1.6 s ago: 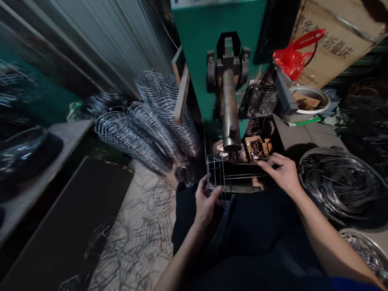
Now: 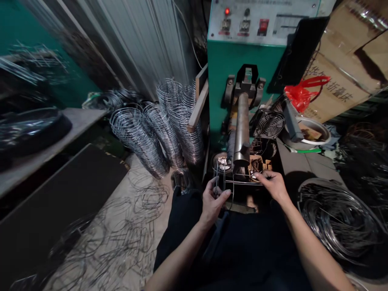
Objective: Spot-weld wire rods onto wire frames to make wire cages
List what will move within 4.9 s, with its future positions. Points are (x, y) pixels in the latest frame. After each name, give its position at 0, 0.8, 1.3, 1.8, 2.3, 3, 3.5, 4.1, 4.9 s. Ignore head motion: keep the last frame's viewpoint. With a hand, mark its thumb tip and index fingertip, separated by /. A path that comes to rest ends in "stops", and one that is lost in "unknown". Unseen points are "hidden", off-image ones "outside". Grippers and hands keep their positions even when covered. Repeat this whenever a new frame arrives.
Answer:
wire cage: (229, 179) (229, 210) (221, 230) (223, 187) (227, 183) (231, 179) stops
left hand: (229, 190)/(219, 178) (219, 244)/(222, 204) (220, 252)/(215, 226) (220, 203)/(211, 184) (226, 196)/(216, 181) (230, 192)/(220, 178) (230, 191)/(220, 178) (230, 189)/(220, 176) (228, 186)/(219, 174)

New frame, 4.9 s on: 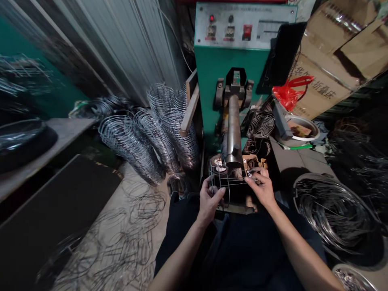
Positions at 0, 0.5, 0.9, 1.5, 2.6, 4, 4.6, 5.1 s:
wire cage: (226, 180) (225, 177) (225, 176) (227, 183) (235, 206) (247, 267) (244, 256) (239, 241)
left hand: (224, 188)/(214, 177) (223, 184)/(214, 174) (225, 182)/(216, 172) (224, 191)/(216, 180) (229, 225)/(215, 203) (232, 216)/(233, 212) (228, 198)/(227, 200) (221, 185)/(220, 190)
right hand: (246, 178)/(250, 184) (245, 174)/(250, 180) (246, 172)/(251, 178) (258, 177)/(260, 180) (267, 210)/(269, 212) (257, 219)/(252, 206) (249, 198)/(246, 197) (243, 185)/(241, 188)

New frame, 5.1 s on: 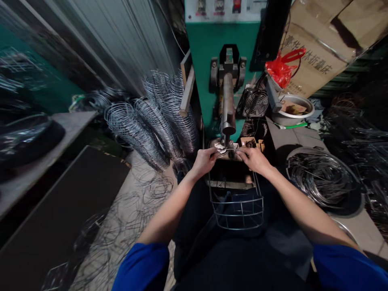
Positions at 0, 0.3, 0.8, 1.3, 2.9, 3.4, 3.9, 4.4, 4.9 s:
wire cage: (235, 194) (234, 190) (235, 190) (236, 192) (227, 170) (223, 168) (223, 166) (219, 162) (212, 154)
left hand: (219, 154)/(218, 158) (218, 151)/(218, 155) (218, 151)/(217, 155) (217, 151)/(218, 155) (226, 184)/(213, 179) (222, 182)/(209, 176) (225, 181)/(210, 174) (222, 179)/(207, 174) (215, 170)/(201, 167)

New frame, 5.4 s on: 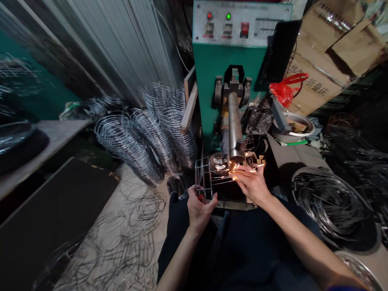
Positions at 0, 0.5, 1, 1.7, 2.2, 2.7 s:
wire cage: (215, 175) (216, 170) (233, 215) (227, 202) (231, 204) (217, 193)
left hand: (216, 193)/(201, 188) (215, 186)/(199, 174) (206, 212)/(207, 197) (223, 230)/(211, 220) (224, 226)/(210, 217) (214, 215)/(202, 212)
right hand: (236, 177)/(231, 177) (243, 170)/(242, 173) (257, 203)/(248, 191) (275, 245)/(267, 235) unknown

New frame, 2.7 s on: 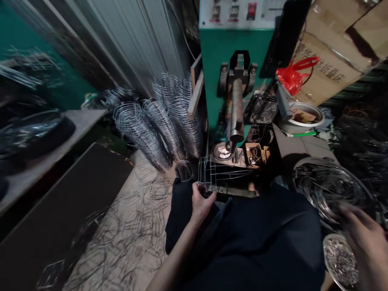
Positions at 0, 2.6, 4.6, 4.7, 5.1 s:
wire cage: (218, 173) (204, 149) hidden hidden hidden
wire cage frame: hidden hidden hidden (214, 173) (232, 187)
left hand: (215, 191)/(204, 188) (201, 173)/(192, 159) unknown

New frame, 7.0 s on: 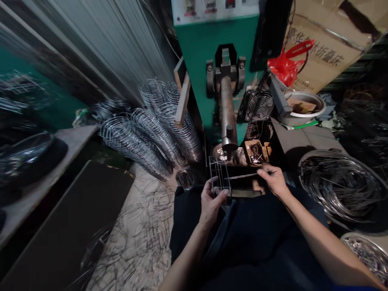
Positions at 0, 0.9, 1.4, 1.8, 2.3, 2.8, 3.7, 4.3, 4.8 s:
wire cage frame: (220, 176) (219, 164) (219, 162) (219, 159) (221, 162) (220, 166) (224, 177) (220, 176) (220, 173)
bent wire rod: (241, 175) (241, 162) (242, 160) (242, 159) hidden hidden (249, 185) (243, 179) (242, 175)
bent wire rod: hidden hidden hidden hidden hidden hidden (256, 166) (242, 166) (240, 165)
left hand: (227, 189)/(217, 179) (226, 174)/(217, 165) (226, 170)/(218, 162) (226, 171)/(217, 162) (228, 170)/(220, 165) (228, 177)/(218, 170) (227, 197)/(218, 184) (226, 192)/(217, 181) (226, 187)/(217, 177)
right hand: (257, 170)/(270, 178) (256, 157)/(268, 163) (256, 154)/(268, 162) (256, 153)/(263, 162) (320, 189)/(321, 187) (319, 189)/(319, 186) (279, 161)/(283, 169) (257, 163)/(268, 172) (254, 162)/(266, 168)

